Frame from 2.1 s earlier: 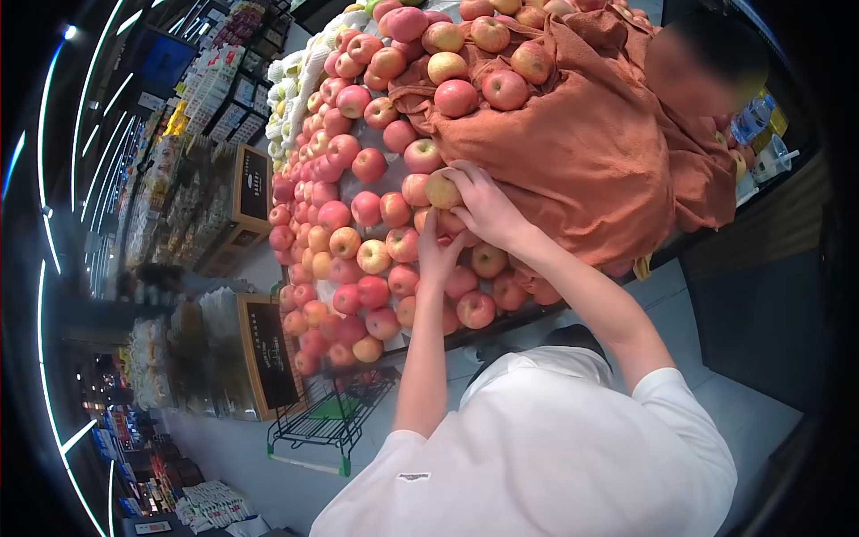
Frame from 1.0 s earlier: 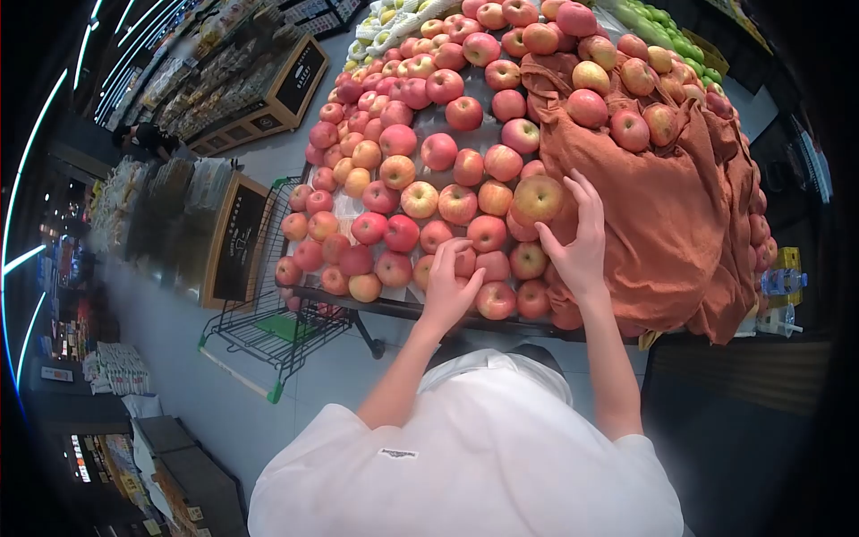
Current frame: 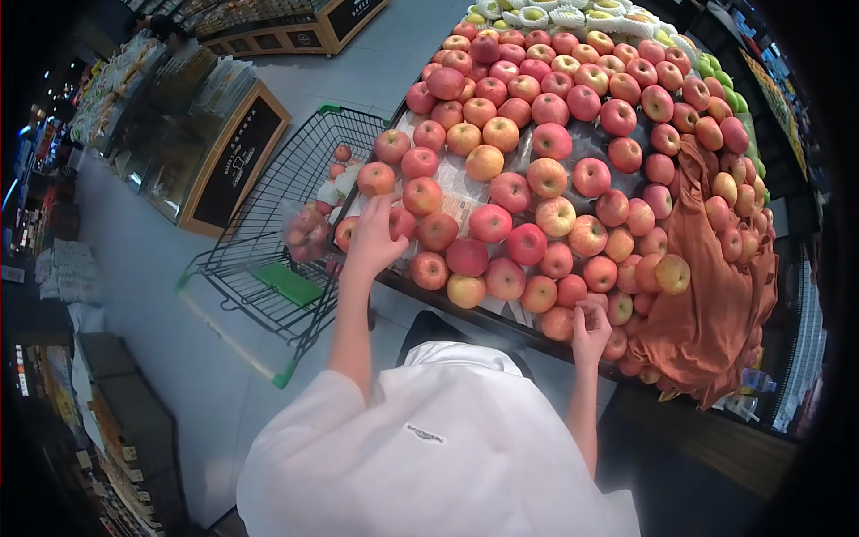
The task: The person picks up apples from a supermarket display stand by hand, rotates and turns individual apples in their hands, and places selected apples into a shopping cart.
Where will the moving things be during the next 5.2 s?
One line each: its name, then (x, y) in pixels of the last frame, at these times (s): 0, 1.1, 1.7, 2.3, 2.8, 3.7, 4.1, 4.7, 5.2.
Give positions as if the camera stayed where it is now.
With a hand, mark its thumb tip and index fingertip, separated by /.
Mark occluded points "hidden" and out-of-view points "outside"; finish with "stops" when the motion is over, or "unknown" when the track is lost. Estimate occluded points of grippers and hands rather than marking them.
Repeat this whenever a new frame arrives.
large pink-red apple: (396, 222) (500, 292) (655, 334) (697, 324) (706, 310) (692, 278) (692, 287) (699, 270) (699, 271)
left hand: (403, 236)/(399, 197) (499, 285)/(511, 270) (639, 330)/(653, 286) (638, 291)/(647, 261) (671, 302)/(689, 258) (667, 295)/(676, 254) stops
right hand: (578, 306)/(578, 304) (486, 318)/(519, 270) (639, 339)/(684, 321) (685, 327)/(720, 313) (712, 323)/(717, 298) (677, 275)/(717, 270) (676, 284)/(719, 276) (684, 264)/(719, 261) (684, 273)/(719, 264)

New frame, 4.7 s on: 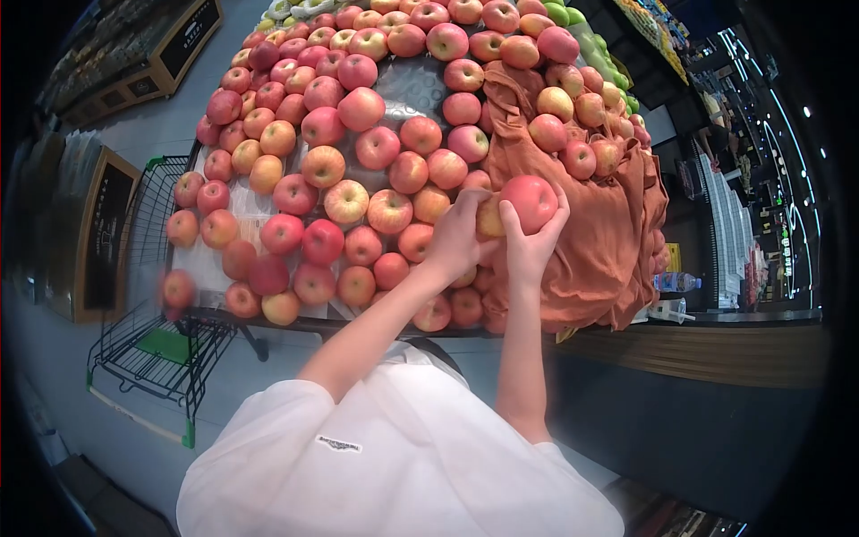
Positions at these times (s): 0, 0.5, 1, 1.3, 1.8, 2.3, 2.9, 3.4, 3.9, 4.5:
large pink-red apple: (529, 203) (531, 204) (518, 208) (520, 210) (515, 214) (525, 201) (522, 204) (521, 206) (549, 208) (514, 207)
right hand: (500, 204)/(555, 185) (505, 213)/(558, 188) (487, 208)/(541, 186) (493, 213)/(551, 184) (495, 219)/(551, 188) (510, 203)/(547, 182) (503, 212)/(545, 183) (502, 220)/(550, 183) (538, 212)/(579, 196) (507, 223)/(552, 188)

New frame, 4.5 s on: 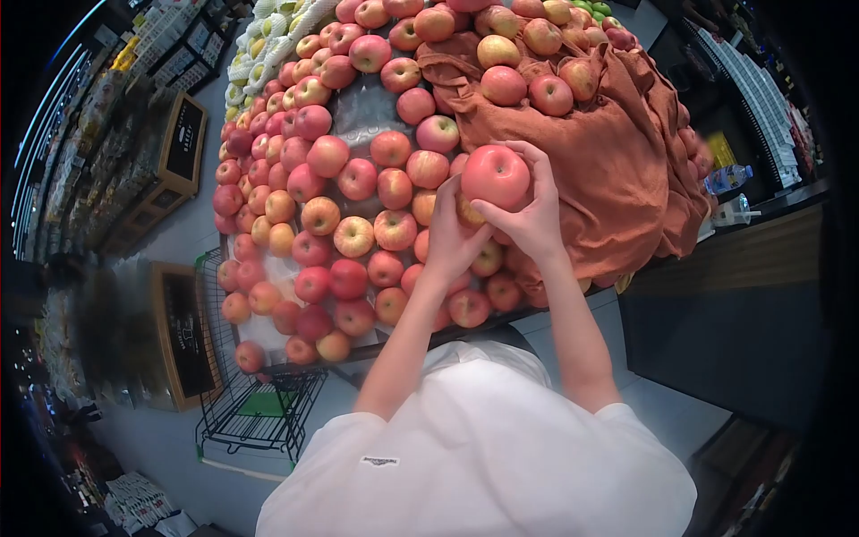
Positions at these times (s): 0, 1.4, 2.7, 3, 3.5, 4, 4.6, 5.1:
large pink-red apple: (495, 179) (486, 178) (487, 177) (487, 177) (490, 180) (523, 171) (378, 317) (338, 351)
left hand: (496, 224)/(466, 173) (496, 220)/(467, 170) (399, 305)/(400, 303) (437, 323)/(436, 317) (456, 321)/(452, 315) (431, 323)/(424, 312) (347, 315)/(374, 303) (302, 345)/(325, 330)
right hand: (474, 204)/(509, 145) (470, 204)/(507, 144) (562, 277)/(561, 291) (496, 313)/(502, 319) (481, 207)/(497, 146) (487, 196)/(540, 137) (387, 326)/(389, 285) (458, 206)/(494, 166)

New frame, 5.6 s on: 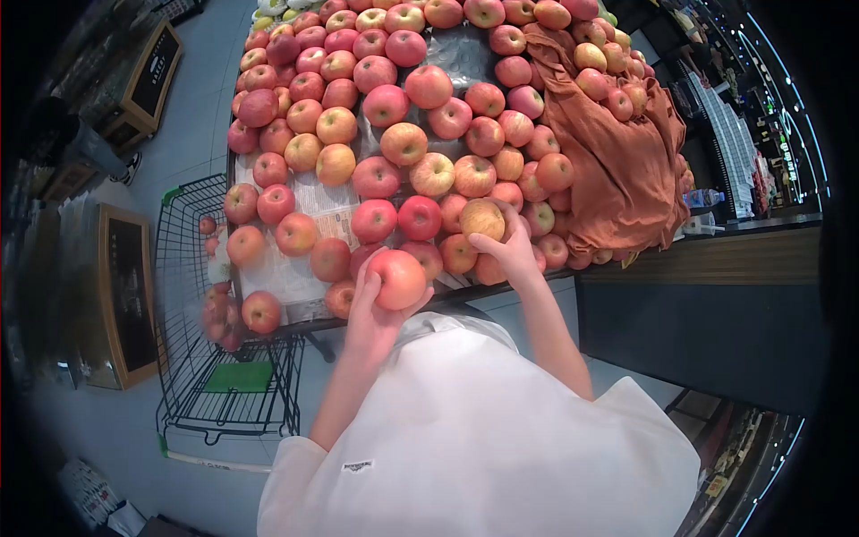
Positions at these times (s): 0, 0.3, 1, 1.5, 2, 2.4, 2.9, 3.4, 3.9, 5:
large pink-red apple: (396, 279) (378, 268) (325, 225) (324, 211) (326, 210) (315, 208) stops
bright red apple with a pale yellow top: (420, 217) (420, 217) (420, 217) (420, 217) (420, 217) (423, 218) (417, 219) (433, 217) (410, 217) (537, 246)
left hand: (368, 271)/(385, 250) (345, 270)/(356, 243) (355, 236)/(314, 195) (351, 216)/(313, 188) (344, 217)/(321, 192) (449, 234)/(445, 201) (439, 234)/(426, 197) (458, 240)/(432, 188) (375, 212)/(424, 193) (589, 239)/(590, 210)
right hand: (467, 240)/(484, 198) (456, 234)/(481, 184) (461, 248)/(485, 202) (466, 247)/(488, 201) (467, 245)/(488, 201) (477, 242)/(501, 196) (475, 231)/(497, 186) (482, 234)/(507, 188) (496, 249)/(513, 209) (556, 205)/(541, 201)

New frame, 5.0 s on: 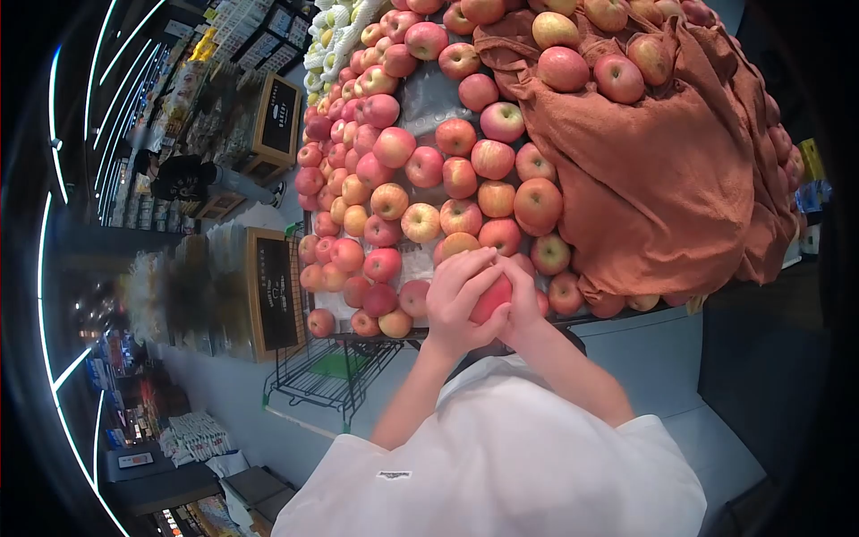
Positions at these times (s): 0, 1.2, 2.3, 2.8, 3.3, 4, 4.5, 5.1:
bright red apple with a pale yellow top: (489, 297) (445, 281) (391, 337) (395, 343) (407, 355) (398, 340) (387, 340) (406, 357)
left hand: (509, 300)/(500, 264) (408, 273)/(425, 253) (355, 308)/(376, 312) (359, 318)/(380, 312) (371, 361)/(403, 327) (353, 336)/(380, 309) (339, 331)/(357, 326) (365, 343)/(399, 327)
right hand: (494, 253)/(467, 252) (428, 301)/(419, 271) (351, 338)/(351, 318) (365, 333)/(359, 319) (379, 365)/(383, 335) (367, 362)/(367, 317) (357, 356)/(389, 308) (365, 375)/(363, 350)

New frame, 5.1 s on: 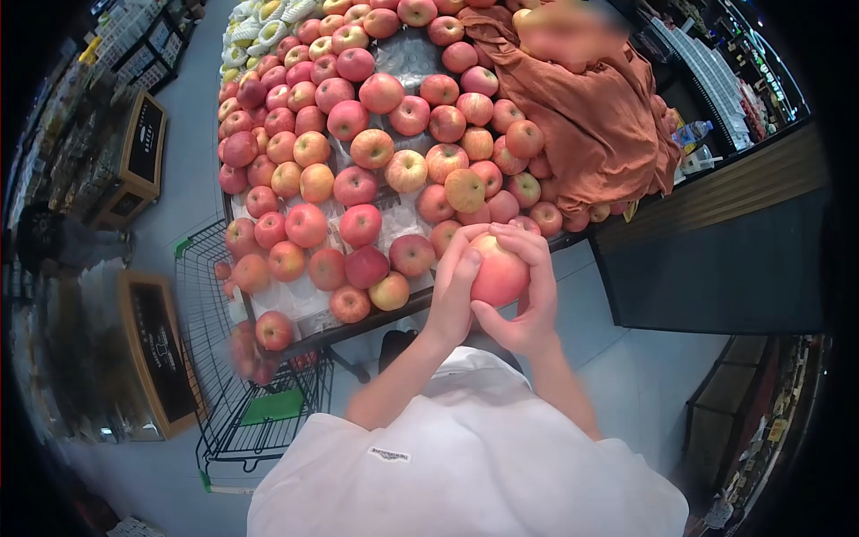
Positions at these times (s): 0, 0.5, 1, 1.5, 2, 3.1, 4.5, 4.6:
bright red apple with a pale yellow top: (495, 271) (512, 285) (498, 302) (486, 284) (510, 277) (513, 262) (563, 209) (554, 212)
left hand: (473, 251)/(492, 229) (537, 311)/(497, 251) (469, 325)/(466, 240) (510, 308)/(484, 245) (495, 276)/(501, 230) (535, 265)/(525, 226) (560, 179)/(523, 151) (519, 182)/(512, 164)
right hand: (474, 301)/(500, 241) (555, 260)/(518, 213) (495, 313)/(504, 253) (503, 262)/(493, 211) (521, 263)/(519, 220) (514, 221)/(487, 220) (561, 186)/(544, 183) (574, 197)/(564, 189)

